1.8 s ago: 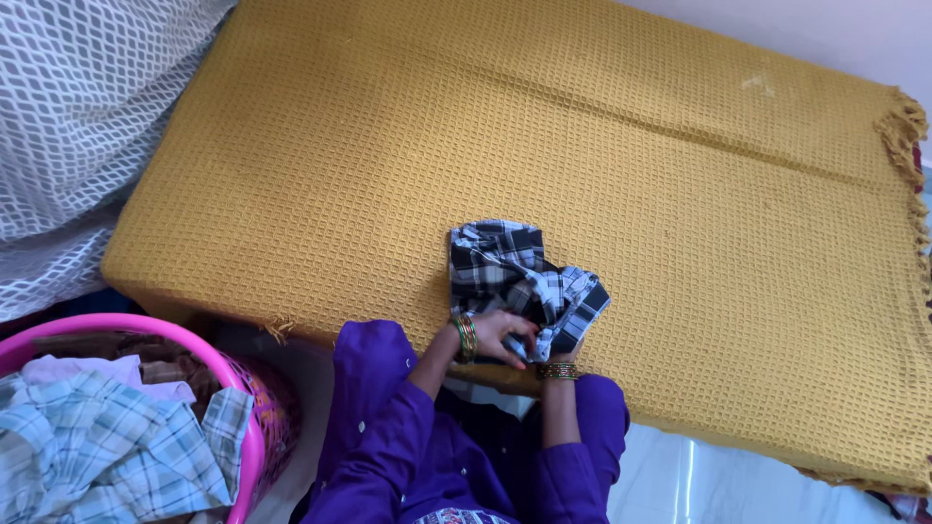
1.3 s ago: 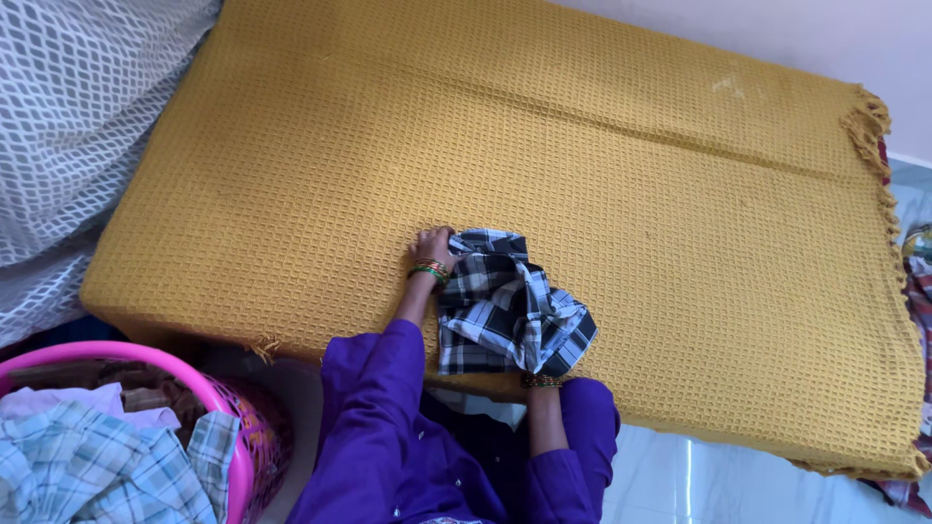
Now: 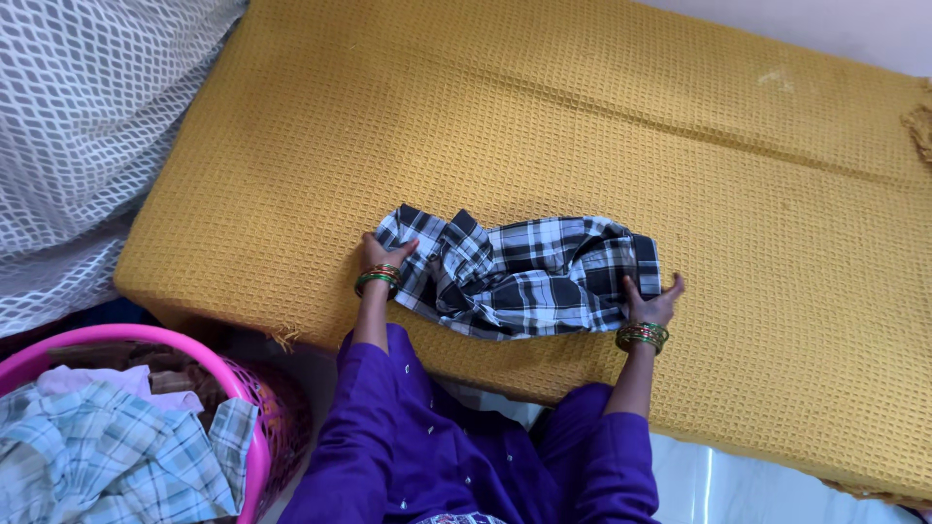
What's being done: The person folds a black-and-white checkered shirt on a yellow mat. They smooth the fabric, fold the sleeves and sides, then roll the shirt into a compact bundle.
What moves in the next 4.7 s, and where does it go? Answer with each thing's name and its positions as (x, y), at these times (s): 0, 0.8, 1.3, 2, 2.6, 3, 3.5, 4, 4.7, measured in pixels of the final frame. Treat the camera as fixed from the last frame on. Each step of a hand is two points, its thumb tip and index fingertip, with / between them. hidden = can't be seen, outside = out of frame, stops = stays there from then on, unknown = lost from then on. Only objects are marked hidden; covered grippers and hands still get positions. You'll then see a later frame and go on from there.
black-and-white checkered shirt: (517, 277) (508, 286) (498, 282) (490, 276) (487, 278) (491, 276) (510, 262) (501, 263) (500, 265)
left hand: (415, 244)/(377, 237) (390, 239)/(377, 236) (372, 240)/(356, 242) (363, 236)/(336, 226) (418, 297)/(410, 260) (433, 244)/(425, 230) (497, 113)/(474, 104) (508, 410)/(499, 397) (547, 308)/(532, 294)
right hand: (623, 278)/(665, 275) (479, 329)/(475, 294) (618, 372)/(617, 339) (633, 284)/(656, 269) (618, 279)/(627, 271) (570, 311)/(577, 302) (563, 364)/(568, 340) (584, 314)/(585, 309) (616, 319)/(608, 310)

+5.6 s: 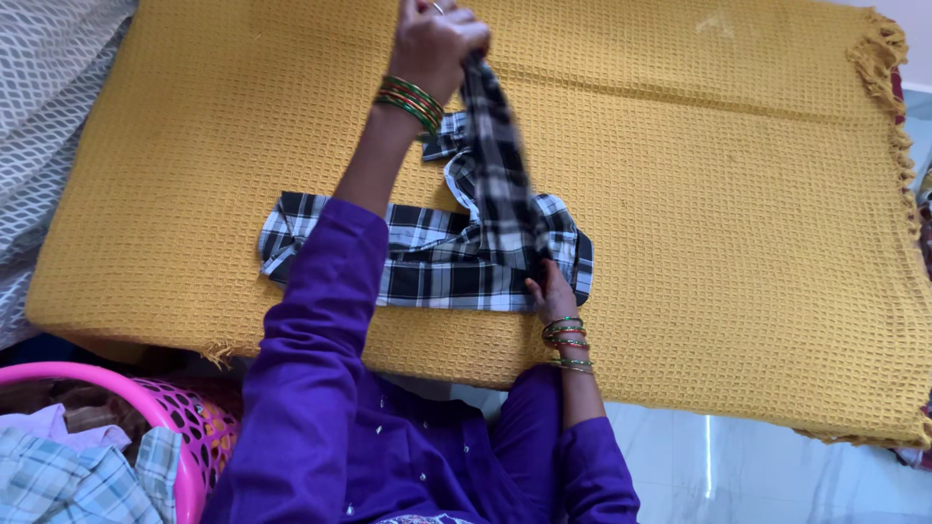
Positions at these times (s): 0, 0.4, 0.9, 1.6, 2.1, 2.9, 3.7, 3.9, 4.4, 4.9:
black-and-white checkered shirt: (441, 252) (428, 245) (432, 248) (429, 239) (434, 241) (427, 246) (437, 246) (443, 244) (423, 245) (428, 243)
left hand: (471, 34)/(483, 45) (347, 173)/(349, 170) (311, 253)/(305, 246) (395, 245)/(397, 233) (429, 226)/(422, 222) (404, 259)/(367, 223) (460, 138)/(453, 146) (506, 142)/(497, 126) (376, 187)/(370, 177) (312, 192)/(323, 182)
right hand: (528, 280)/(544, 260) (532, 270)/(558, 257) (537, 272)/(546, 261) (476, 276)/(471, 264) (443, 286)/(440, 281) (470, 263)/(495, 234) (455, 281)/(465, 245) (458, 281)/(468, 244) (473, 270)/(483, 238) (488, 266)/(497, 235)

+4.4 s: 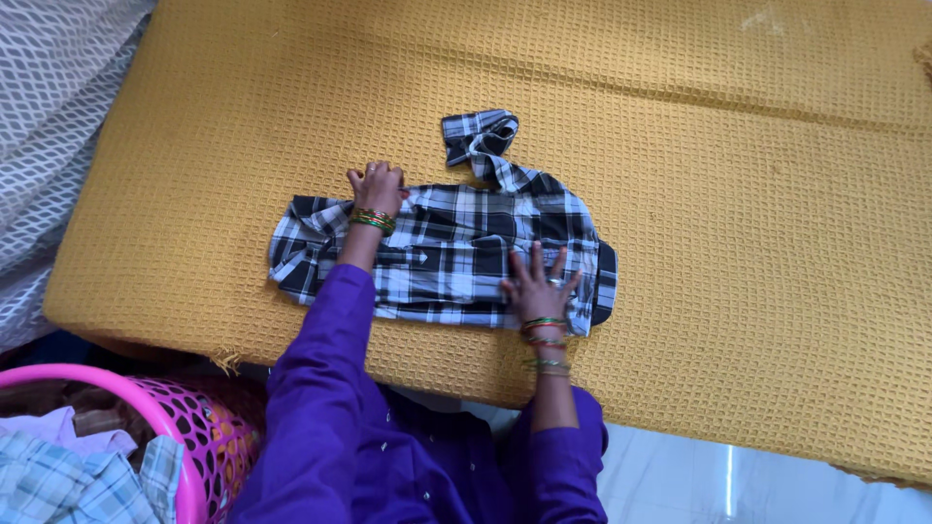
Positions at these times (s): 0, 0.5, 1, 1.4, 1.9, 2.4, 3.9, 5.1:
left hand: (406, 192)/(400, 181) (341, 197)/(353, 187) (333, 253)/(349, 236) (331, 251)/(341, 234) (321, 256)/(329, 242) (316, 260)/(333, 246) (346, 222)/(326, 194) (480, 179)/(460, 176)
right hand: (501, 283)/(514, 250) (517, 279)/(529, 248) (526, 200)/(543, 187) (533, 174)/(547, 153) (575, 294)/(581, 268) (596, 274)/(589, 262) (653, 248)/(655, 244) (527, 304)/(533, 299)

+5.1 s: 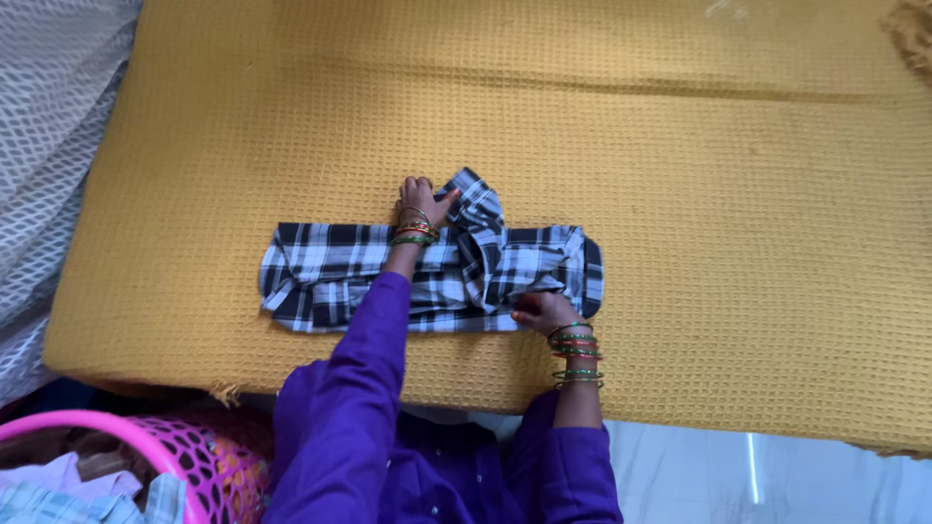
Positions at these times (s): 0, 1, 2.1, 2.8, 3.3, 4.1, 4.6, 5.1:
left hand: (454, 195)/(433, 193) (314, 248)/(298, 240) (534, 482)/(556, 473) (377, 156)/(371, 149) (329, 197)/(321, 192) (332, 264)/(253, 246) (321, 263)/(281, 265) (344, 269)/(334, 249)
right hand: (510, 317)/(517, 311) (524, 266)/(542, 250) (547, 254)/(538, 250) (561, 262)/(560, 266) (477, 258)/(485, 236) (470, 303)/(487, 244) (397, 303)/(405, 258) (412, 251)/(408, 230)

